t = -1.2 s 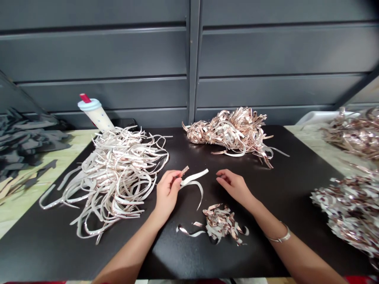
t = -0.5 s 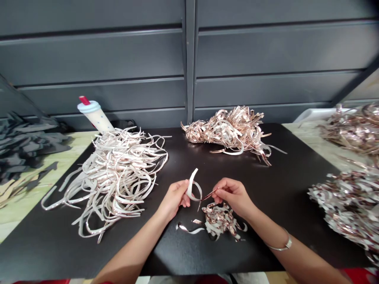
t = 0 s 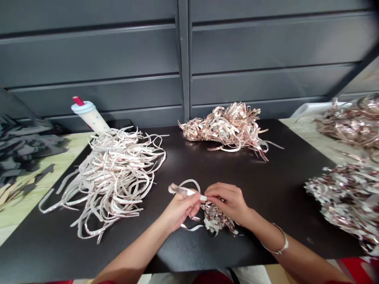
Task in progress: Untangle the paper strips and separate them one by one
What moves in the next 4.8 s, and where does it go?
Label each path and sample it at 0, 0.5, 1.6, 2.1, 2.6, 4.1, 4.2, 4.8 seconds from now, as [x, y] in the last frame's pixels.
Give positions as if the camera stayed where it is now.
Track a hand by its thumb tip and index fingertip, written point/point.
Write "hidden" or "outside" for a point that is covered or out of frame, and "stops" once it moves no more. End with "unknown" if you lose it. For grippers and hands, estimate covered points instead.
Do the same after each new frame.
white and rose-gold paper strip: [191, 192] [191, 205] [195, 206] [197, 206] [198, 206] [200, 191] [200, 191] [204, 189]
left hand: [201, 193]/[200, 202] [202, 198]/[202, 211] [203, 199]/[205, 211] [205, 200]/[204, 215] [204, 201]/[203, 215] [208, 204]/[200, 216] [207, 206]/[202, 217] [203, 209]/[206, 217]
right hand: [208, 197]/[205, 199] [205, 196]/[200, 198] [205, 198]/[201, 201] [210, 196]/[207, 203] [207, 196]/[210, 205] [209, 201]/[209, 206] [209, 202]/[209, 207] [215, 201]/[208, 204]

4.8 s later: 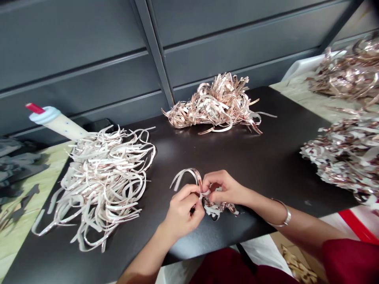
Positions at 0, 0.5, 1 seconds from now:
left hand: [199, 201]/[202, 209] [203, 199]/[204, 210] [208, 205]/[199, 180]
right hand: [208, 193]/[203, 195] [203, 192]/[207, 197] [200, 197]/[198, 193]

